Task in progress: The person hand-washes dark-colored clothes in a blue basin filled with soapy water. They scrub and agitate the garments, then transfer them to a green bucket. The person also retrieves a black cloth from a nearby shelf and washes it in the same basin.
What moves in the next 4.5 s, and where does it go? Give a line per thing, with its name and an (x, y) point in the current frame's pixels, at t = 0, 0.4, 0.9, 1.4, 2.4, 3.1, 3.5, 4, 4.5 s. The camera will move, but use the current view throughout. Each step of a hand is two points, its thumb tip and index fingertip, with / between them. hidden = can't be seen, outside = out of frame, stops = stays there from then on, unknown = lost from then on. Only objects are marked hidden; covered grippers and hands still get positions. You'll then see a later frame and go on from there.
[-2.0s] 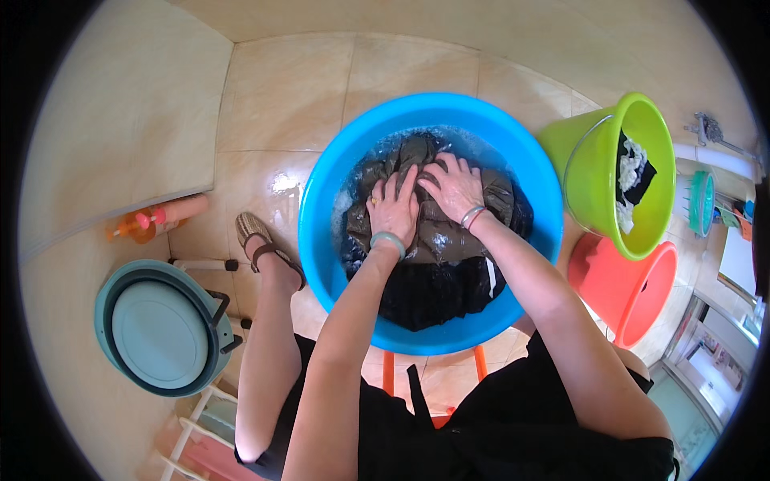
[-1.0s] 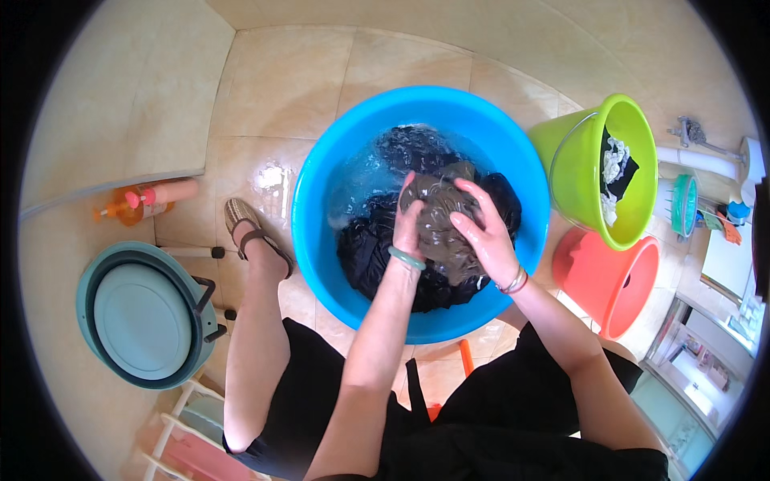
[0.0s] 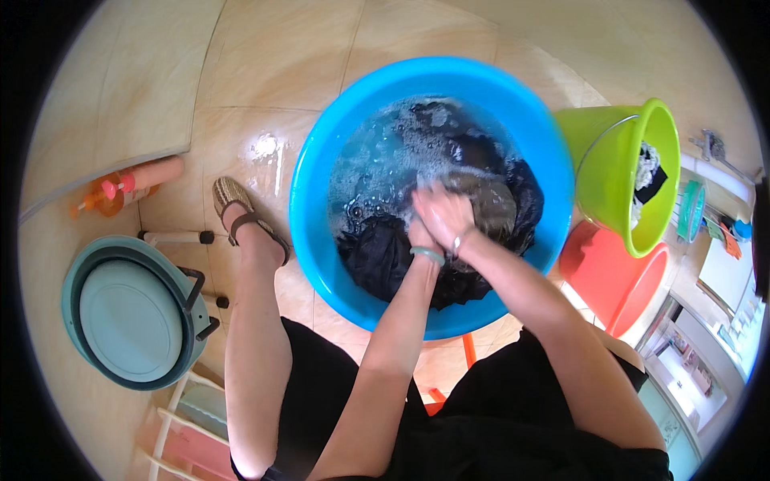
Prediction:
olive-brown garment: (475, 210) (456, 204) (472, 199) (468, 202) (463, 208) (463, 202) (463, 190) (467, 192) (475, 199)
right hand: (422, 205)/(428, 207) (429, 232)/(439, 231) (420, 190)/(425, 190) (420, 176)/(422, 179) (429, 235)/(439, 238) (426, 224)/(435, 227) (418, 196)/(422, 197) (416, 163)/(420, 163) (422, 180)/(428, 187)

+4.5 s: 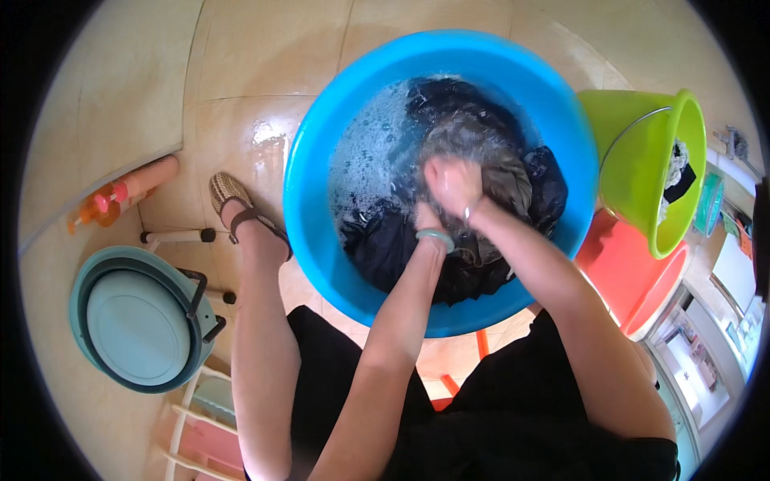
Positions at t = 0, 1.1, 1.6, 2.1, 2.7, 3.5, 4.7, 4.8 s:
olive-brown garment: (486, 183) (452, 181) (452, 200) (417, 222) (464, 227) (423, 183) (460, 232) (457, 224)
left hand: (421, 193)/(438, 189) (405, 185)/(431, 175) (399, 197)/(362, 173) (387, 268)/(392, 221) (427, 242)/(425, 224) (439, 190)/(379, 138) (426, 192)/(448, 192) (429, 197)/(449, 197)
right hand: (427, 165)/(434, 172) (485, 184)/(506, 147) (423, 290)/(410, 258) (446, 221)/(455, 192) (505, 276)/(512, 173) (419, 164)/(426, 112) (431, 291)/(421, 268) (414, 255)/(430, 255)

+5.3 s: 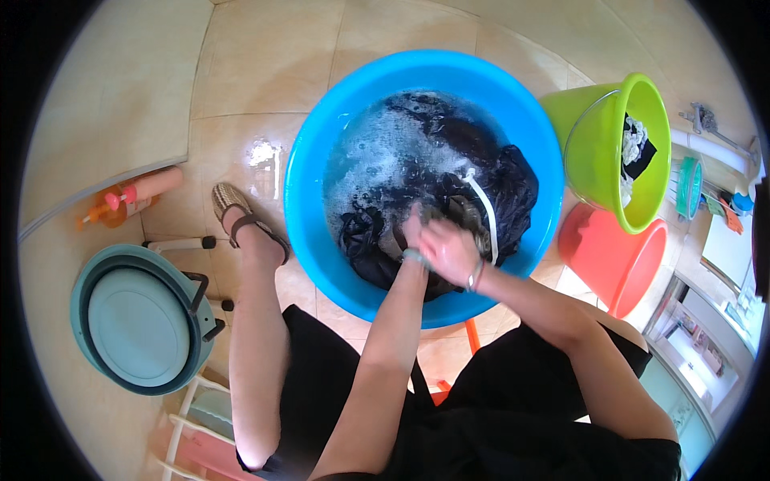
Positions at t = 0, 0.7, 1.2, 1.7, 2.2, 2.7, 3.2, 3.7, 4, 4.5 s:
olive-brown garment: (445, 219) (453, 226) (443, 239) (445, 241) (447, 224) (449, 231) (431, 209) (440, 226) (448, 251) (442, 253)
left hand: (417, 202)/(429, 209) (425, 202)/(436, 204) (415, 198)/(428, 194) (416, 201)/(427, 199) (420, 203)/(431, 209) (418, 191)/(433, 192) (396, 191)/(409, 171) (409, 218)/(429, 207) (418, 205)/(433, 208) (416, 206)/(427, 205)
right hand: (422, 237)/(431, 240) (426, 248)/(431, 246) (408, 184)/(416, 188) (412, 181)/(418, 184) (421, 238)/(429, 239) (454, 211)/(454, 169) (444, 231)/(445, 196) (421, 259)/(425, 260) (421, 194)/(431, 199) (413, 201)/(422, 206)

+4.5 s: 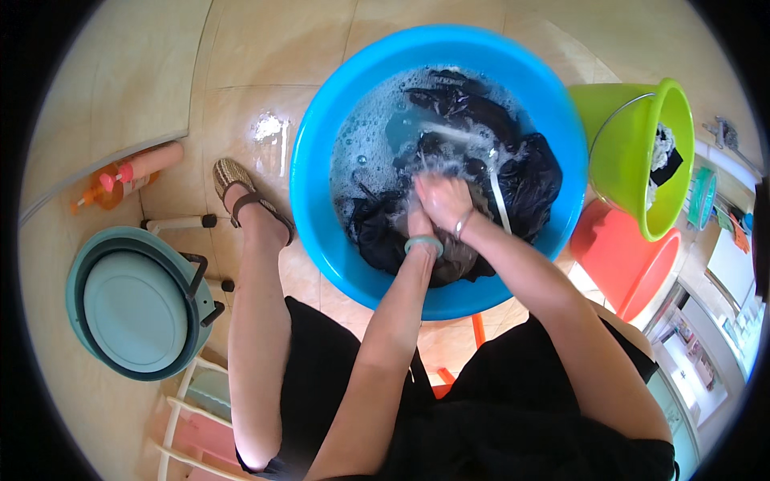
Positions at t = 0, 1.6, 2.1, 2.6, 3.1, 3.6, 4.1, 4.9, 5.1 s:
olive-brown garment: (448, 240) (447, 233) (447, 229) (448, 207) (453, 214) (447, 229) (449, 230) (447, 163) (413, 156)
left hand: (421, 191)/(432, 189) (416, 181)/(431, 175) (412, 188)/(427, 181) (417, 189)/(433, 188) (428, 187)/(446, 186) (415, 185)/(432, 178) (418, 189)/(434, 181) (375, 179)/(376, 163) (404, 178)/(399, 149)
right hand: (417, 186)/(427, 191) (420, 174)/(425, 176) (410, 167)/(413, 169) (422, 211)/(432, 216) (431, 244)/(440, 246) (410, 167)/(413, 166) (407, 164)/(413, 169) (505, 163)/(509, 124) (419, 168)/(419, 114)

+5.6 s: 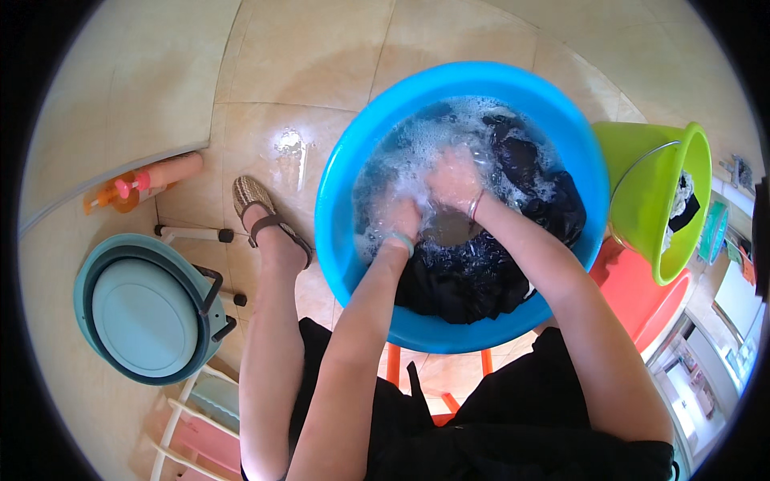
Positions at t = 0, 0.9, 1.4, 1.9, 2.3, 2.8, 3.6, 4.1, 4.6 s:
olive-brown garment: (443, 216) (479, 249) (471, 242) (430, 195) (434, 209) (435, 234) (495, 288) (507, 260) (555, 319)
left hand: (411, 201)/(407, 188) (430, 197)/(475, 184) (450, 200)/(483, 194) (392, 202)/(360, 183) (404, 191)/(394, 172) (389, 188)/(434, 197) (452, 217)/(473, 204) (540, 261)/(516, 211) (526, 347)/(564, 332)
right hand: (428, 189)/(425, 173) (446, 346)/(451, 335) (432, 308)/(456, 308) (457, 163)/(457, 133) (424, 172)/(422, 150) (403, 307)/(412, 297) (482, 349)/(507, 348) (536, 229)/(534, 223) (584, 286)/(572, 264)

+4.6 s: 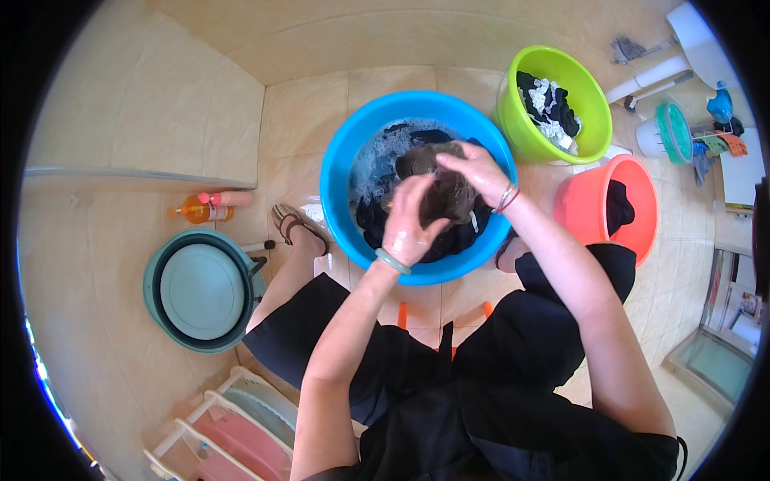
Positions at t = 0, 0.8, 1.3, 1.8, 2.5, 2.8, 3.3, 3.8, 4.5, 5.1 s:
olive-brown garment: (439, 184) (428, 164) (429, 149) (422, 208) (433, 180) (438, 191) (439, 201) (437, 198) (437, 210) (434, 174)
left hand: (445, 221)/(431, 176) (384, 135)/(370, 128) (402, 131)/(404, 121) (371, 176)/(423, 161) (415, 193)/(430, 183) (427, 208)/(434, 196) (415, 196)/(427, 187) (406, 197)/(420, 180) (435, 191)/(440, 195) (366, 157)/(388, 147)
right hand: (439, 156)/(433, 153) (475, 137)/(486, 125) (441, 138)/(451, 96) (463, 264)/(449, 234) (465, 145)/(449, 148) (458, 147)/(443, 143) (431, 151)/(433, 113) (475, 128)/(440, 124) (438, 170)/(418, 148) (467, 138)/(469, 129)

